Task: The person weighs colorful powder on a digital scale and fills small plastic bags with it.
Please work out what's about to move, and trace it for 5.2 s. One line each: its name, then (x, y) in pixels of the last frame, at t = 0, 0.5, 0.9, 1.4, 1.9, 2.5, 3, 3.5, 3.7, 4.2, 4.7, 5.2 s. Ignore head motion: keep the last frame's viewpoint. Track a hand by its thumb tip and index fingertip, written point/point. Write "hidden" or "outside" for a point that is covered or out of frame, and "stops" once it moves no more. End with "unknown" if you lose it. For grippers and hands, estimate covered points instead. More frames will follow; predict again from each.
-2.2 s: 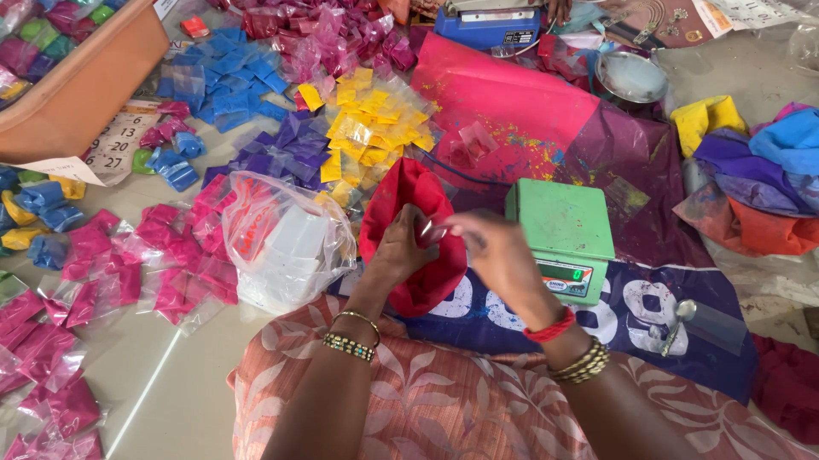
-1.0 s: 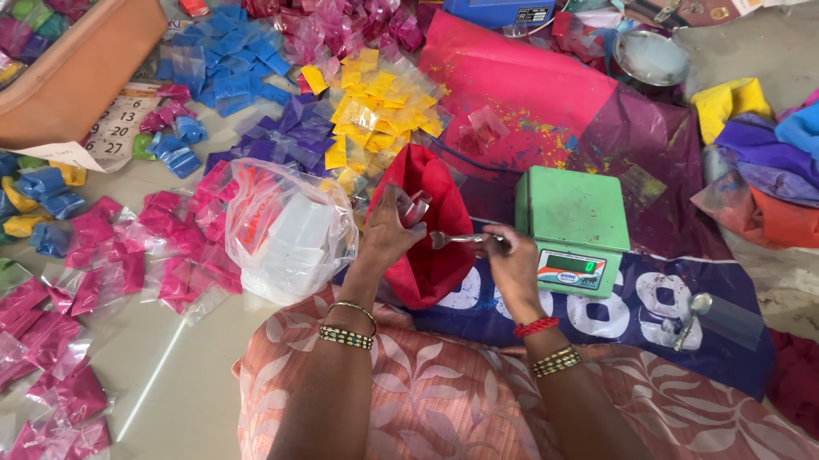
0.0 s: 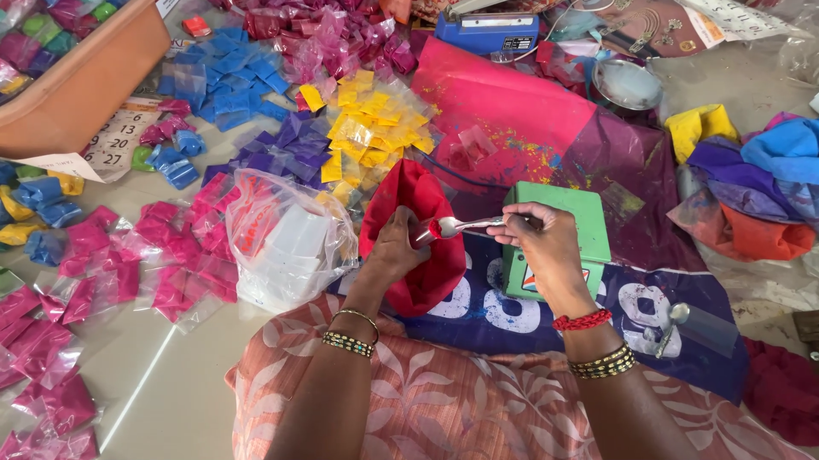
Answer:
metal spoon: (471, 225) (451, 217) (441, 261) stops
small clear plastic pouch: (422, 233) (421, 227) (413, 226) (451, 249) (568, 201) (573, 206) stops
stack of empty clear pouches: hidden hidden hidden hidden hidden hidden hidden hidden hidden hidden (470, 298) (472, 320)
left hand: (427, 248)/(412, 220) (430, 247)/(413, 218) (429, 243)/(412, 223) (461, 270)/(446, 236) (439, 234)/(425, 221) (400, 226)/(396, 220) (294, 206)/(293, 202) (285, 227)/(268, 218) (295, 229)/(272, 217) (287, 221)/(275, 212) (433, 268)/(430, 267) (436, 290)/(434, 279)
right hand: (510, 214)/(502, 212) (479, 232)/(470, 218) (462, 254)/(464, 237) (452, 248)/(458, 243) (566, 206)/(566, 207) (457, 397)/(444, 392) (459, 386)/(446, 378) (448, 379)/(442, 374) (448, 380)/(440, 375) (450, 378)/(439, 369) (449, 367)/(439, 362) (462, 368)/(459, 367)

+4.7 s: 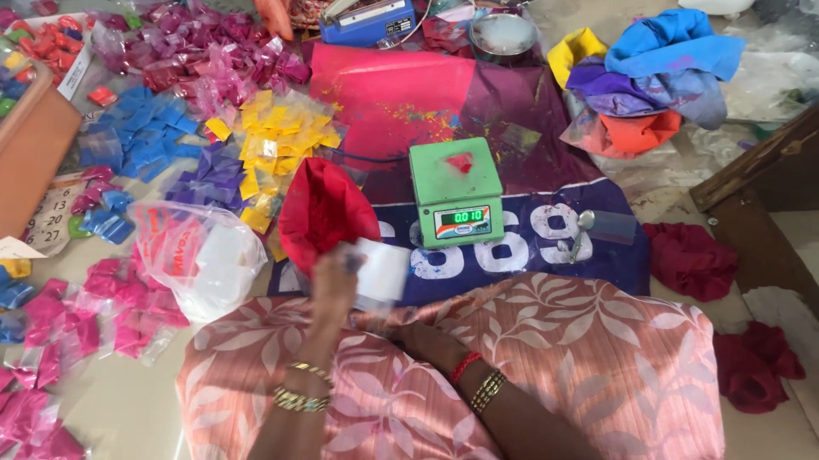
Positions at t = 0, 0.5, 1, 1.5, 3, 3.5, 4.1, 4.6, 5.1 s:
small clear plastic pouch: (459, 162) (459, 162) (459, 162) (459, 162) (459, 162) (459, 162) (462, 169) (434, 125) (354, 122)
stack of empty clear pouches: (381, 271) (392, 290) (397, 292) (396, 300) (386, 308) stops
small clear plastic pouch: hidden hidden hidden hidden (430, 284) (422, 281) (388, 232) (385, 235) (382, 240)
left hand: (359, 257)/(357, 258) (370, 277)/(367, 267) (386, 268)/(379, 267) (393, 270)/(394, 267) (427, 306)/(428, 262) (433, 300)/(419, 264) (409, 246)/(382, 226) (403, 249)/(376, 229) (396, 251)/(373, 227)
right hand: (397, 342)/(390, 341) (401, 338)/(403, 339) (423, 266)/(419, 268) (414, 280)/(411, 259) (440, 294)/(440, 292) (422, 280)/(431, 275) (474, 172)/(479, 165) (432, 123)/(429, 123) (382, 94)/(375, 92)

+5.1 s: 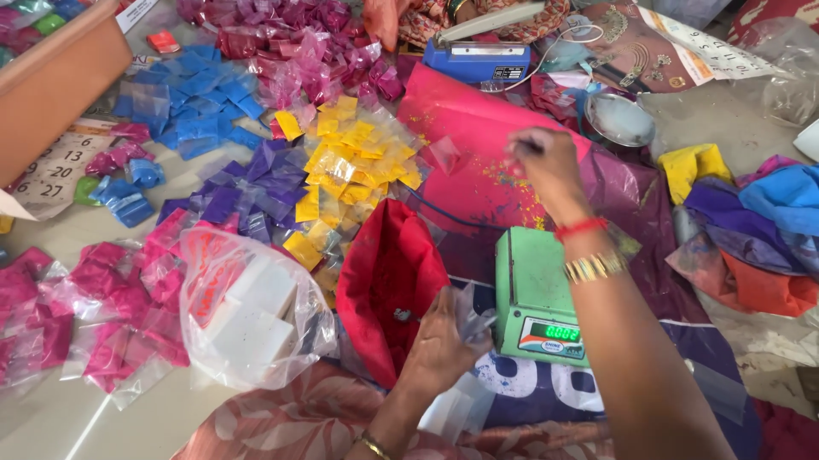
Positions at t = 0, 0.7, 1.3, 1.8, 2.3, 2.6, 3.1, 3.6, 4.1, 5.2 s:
small clear plastic pouch: (472, 317) (507, 348) (528, 370) (530, 389) (564, 423) (574, 446) outside outside (564, 458) (358, 260)
left hand: (486, 336)/(465, 296) (515, 380)/(489, 308) (511, 372)/(518, 350) (525, 408)/(546, 375) outside/(582, 395) outside/(569, 436) outside outside outside/(569, 446) (389, 278)/(362, 249)
right hand: (516, 147)/(508, 142) (527, 364)/(525, 344) (550, 396)/(555, 389) (529, 405)/(527, 388) (555, 421)/(541, 421) (571, 443)/(568, 429) outside outside outside (453, 297)/(449, 289)

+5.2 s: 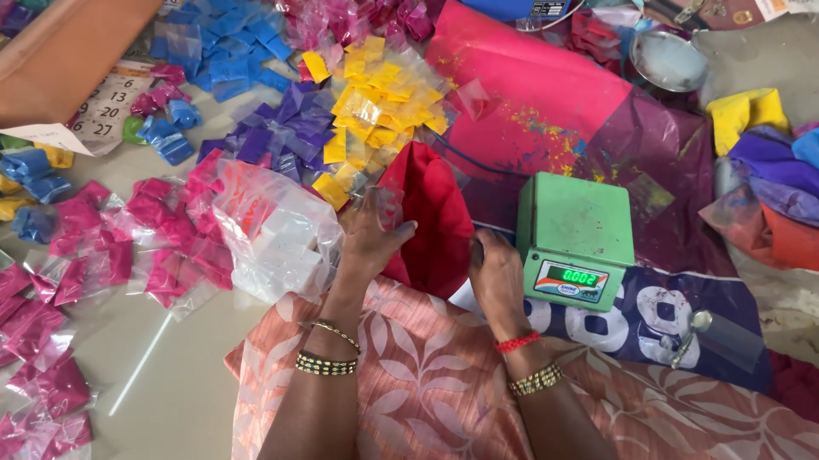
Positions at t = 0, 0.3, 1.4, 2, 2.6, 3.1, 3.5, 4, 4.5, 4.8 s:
right hand: (476, 244)/(472, 237) (459, 252)/(451, 243) (478, 245)/(471, 243) (455, 234)/(452, 228) (422, 235)/(419, 227) (424, 235)/(420, 229) (429, 232)/(419, 230) (425, 234)/(424, 231) (439, 221)/(437, 218) (441, 225)/(439, 218)

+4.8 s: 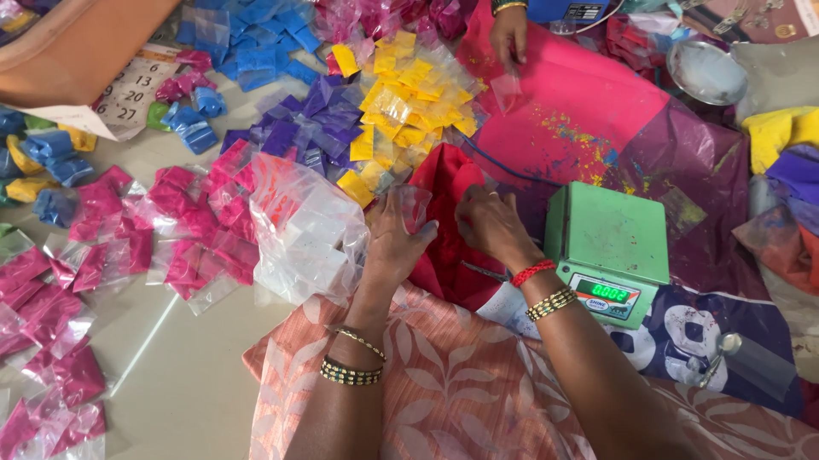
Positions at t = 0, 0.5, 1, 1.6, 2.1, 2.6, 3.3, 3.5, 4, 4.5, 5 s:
metal spoon: (482, 270) (482, 270) (482, 270) (480, 261) (474, 243) (480, 245) (504, 223) (510, 208) (498, 220) (474, 215) (470, 255)
small clear plastic pouch: (412, 208) (405, 211) (413, 214) (419, 208) (419, 207) (419, 208) (426, 212) (433, 214) (440, 219) (444, 217) (443, 225)
left hand: (434, 226)/(411, 190) (432, 227)/(407, 193) (435, 233)/(419, 197) (440, 226)/(417, 188) (441, 224)/(419, 188) (441, 227)/(419, 188) (440, 233)/(423, 191) (445, 241)/(430, 196) (449, 242)/(436, 198) (458, 239)/(443, 203) (462, 246)/(450, 212)
right hand: (463, 223)/(462, 216) (500, 207)/(500, 200) (784, 215)/(816, 214) (487, 258)/(490, 248) (481, 245)/(480, 238) (494, 246)/(488, 242) (537, 227)/(531, 221) (555, 210)/(547, 204) (536, 210)/(529, 209) (491, 235)/(478, 219) (499, 245)/(503, 223)

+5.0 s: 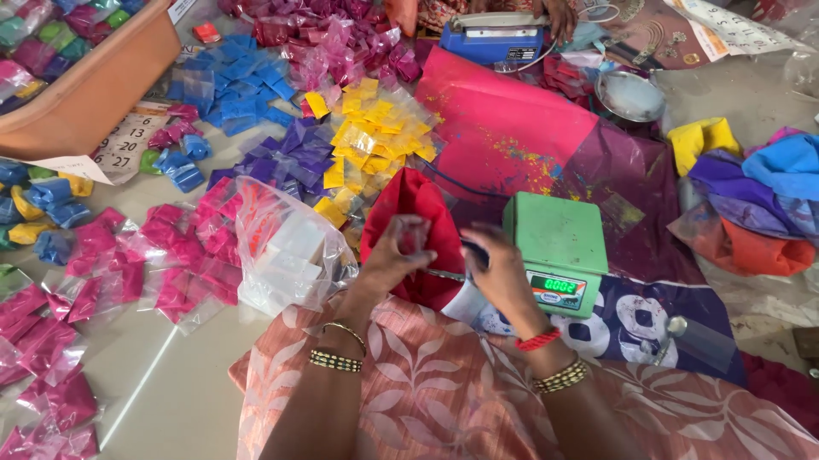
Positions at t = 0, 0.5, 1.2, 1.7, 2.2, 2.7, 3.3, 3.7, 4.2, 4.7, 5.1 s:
stack of empty clear pouches: (467, 304) (467, 304) (467, 304) (471, 283) (485, 295) (490, 300) (483, 305) hidden hidden hidden hidden
small clear plastic pouch: (411, 236) (494, 270) (574, 213) (568, 217) stops
small clear plastic pouch: hidden hidden hidden hidden hidden hidden (497, 284) (507, 297) (503, 298) (521, 304) (529, 299)
left hand: (430, 254)/(418, 226) (498, 295)/(491, 247) (466, 303)/(467, 289) (459, 312)/(454, 306) (451, 303)/(454, 299) (478, 290)/(475, 290) (473, 290)/(458, 293) (517, 300)/(503, 277) (493, 302)/(504, 284) (529, 322)/(538, 281) (520, 315)/(523, 281)
right hand: (462, 250)/(464, 230) (484, 286)/(500, 271) (573, 228)/(571, 221) (621, 238)/(621, 231) (518, 317)/(515, 299) (516, 308)/(507, 287) (529, 301)/(526, 297) (515, 301)/(518, 294) (523, 312)/(510, 302) (515, 306)/(513, 303) (523, 306)/(515, 302)

